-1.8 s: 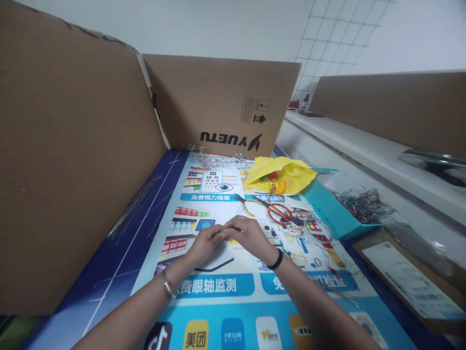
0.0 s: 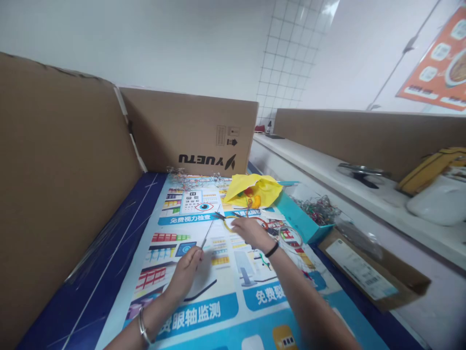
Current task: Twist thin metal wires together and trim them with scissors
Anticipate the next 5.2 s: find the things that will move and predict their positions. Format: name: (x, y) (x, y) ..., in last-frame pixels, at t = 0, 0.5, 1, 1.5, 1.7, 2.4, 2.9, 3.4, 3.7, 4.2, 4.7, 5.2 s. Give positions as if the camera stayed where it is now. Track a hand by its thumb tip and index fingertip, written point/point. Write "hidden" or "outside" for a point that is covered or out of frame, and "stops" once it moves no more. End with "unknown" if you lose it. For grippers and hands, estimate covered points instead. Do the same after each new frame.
red-handled scissors: (265, 227) (246, 221) (236, 250) (226, 258) (226, 259) (226, 262) (226, 262) (257, 233) (251, 233) stops
bundle of thin metal wires: (205, 238) (205, 240) (204, 242) (212, 255) (213, 257) (216, 264) (214, 265) (193, 246) (191, 245) (184, 243) (178, 240) (178, 238)
left hand: (202, 250)/(203, 261) (201, 250)/(205, 259) (202, 250)/(207, 252) (210, 256)/(215, 259) (211, 260)/(216, 264) (214, 270)/(221, 271) (216, 273)/(221, 274) (195, 246)/(198, 251) (192, 246)/(196, 249) (187, 243)/(191, 247) (181, 239)/(186, 242) (180, 239)/(186, 242)
right hand: (234, 231)/(233, 231) (254, 224)/(248, 214) (231, 253)/(231, 251) (221, 264)/(222, 263) (222, 267)/(224, 266) (229, 278)/(233, 278) (228, 280)/(234, 281) (262, 236)/(260, 228) (250, 236)/(253, 236) (213, 235)/(212, 238) (196, 222)/(199, 216) (215, 233)/(217, 235)

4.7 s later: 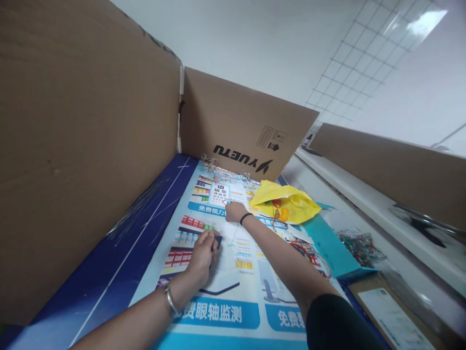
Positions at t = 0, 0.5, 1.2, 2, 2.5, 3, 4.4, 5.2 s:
bundle of thin metal wires: (213, 230) (213, 230) (214, 228) (215, 229) (215, 231) (216, 229) (231, 242) (239, 253)
left hand: (217, 231)/(219, 235) (216, 231)/(219, 236) (216, 231)/(219, 236) (217, 233)/(220, 237) (218, 234)/(220, 237) (219, 233)/(221, 238) (232, 249)/(233, 242) (238, 258)/(240, 267)
right hand: (224, 217)/(227, 212) (243, 234)/(243, 237) (238, 210)/(235, 211) (235, 231)/(238, 230) (235, 253)/(238, 245) (235, 246)/(232, 240) (232, 252)/(228, 259) (242, 257)/(238, 259)

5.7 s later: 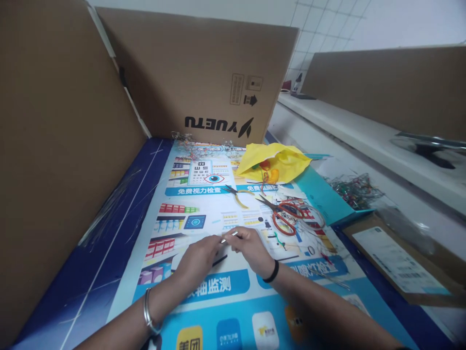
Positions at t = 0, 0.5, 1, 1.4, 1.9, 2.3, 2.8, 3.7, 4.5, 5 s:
left hand: (218, 246)/(224, 245) (221, 238)/(216, 254) (222, 237)/(219, 252) (222, 239)/(220, 252) (222, 239)/(220, 252) (223, 241)/(221, 253) stops

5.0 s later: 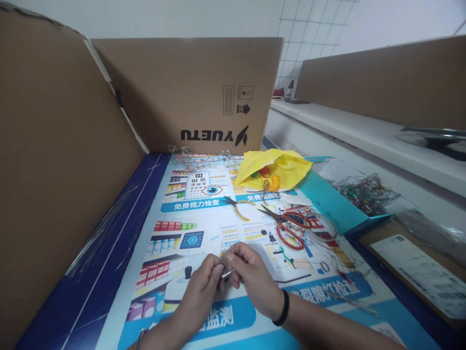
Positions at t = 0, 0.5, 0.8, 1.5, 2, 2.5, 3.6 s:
left hand: (223, 264)/(222, 279) (222, 263)/(222, 277) (223, 263)/(221, 278) (224, 264)/(223, 279) (225, 266)/(226, 280) (228, 272)/(230, 281) (212, 278)/(213, 273)
right hand: (228, 254)/(231, 261) (229, 255)/(231, 261) (228, 256)/(231, 261) (229, 257)/(230, 260) (229, 258)/(229, 259) (228, 258)/(230, 263) (229, 270)/(223, 267)

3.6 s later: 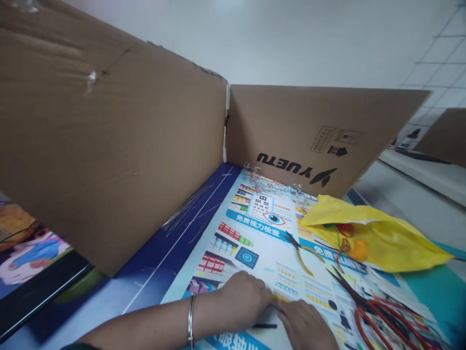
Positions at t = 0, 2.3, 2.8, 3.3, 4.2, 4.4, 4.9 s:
bundle of thin metal wires: (275, 301) hidden hidden hidden outside stops
long thin metal wires: (191, 206) (205, 190) (199, 189) (220, 162) (288, 244) (283, 250) (287, 261)
left hand: (263, 311)/(264, 307) (216, 205)/(213, 201) (200, 196)/(198, 193) (219, 194)/(224, 194) (279, 276)/(283, 282) (276, 275)/(279, 281) (285, 280)/(286, 285)

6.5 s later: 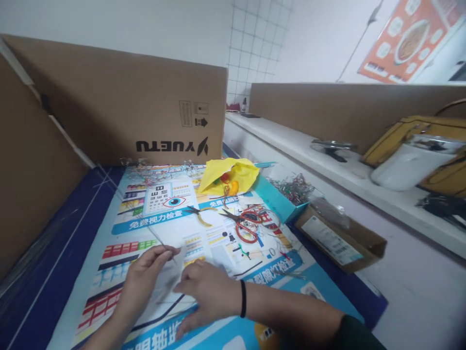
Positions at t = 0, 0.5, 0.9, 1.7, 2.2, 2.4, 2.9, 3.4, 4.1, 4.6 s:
red-handled scissors: (241, 224) (241, 224) (242, 223) (245, 220) (215, 256) (211, 262) (210, 262) (214, 267) stops
long thin metal wires: (146, 226) (177, 221) (182, 227) (184, 231) (189, 231) (192, 234) (197, 235) (203, 232) stops
left hand: (170, 252)/(172, 251) (178, 256)/(179, 257) (178, 253)/(178, 258) (176, 252)/(176, 259) (179, 255)/(182, 261) (181, 259)/(187, 258) (185, 261)/(193, 259) (189, 268)/(194, 266) (190, 276)/(194, 273) (190, 278)/(193, 274)
right hand: (177, 331)/(176, 293) (206, 275)/(209, 277) (245, 222)/(243, 217) (241, 221)/(243, 217) (203, 265)/(204, 256) (199, 274)/(201, 261) (196, 275)/(200, 265) (202, 274)/(204, 276) (200, 278)/(211, 279) (204, 277)/(214, 282)

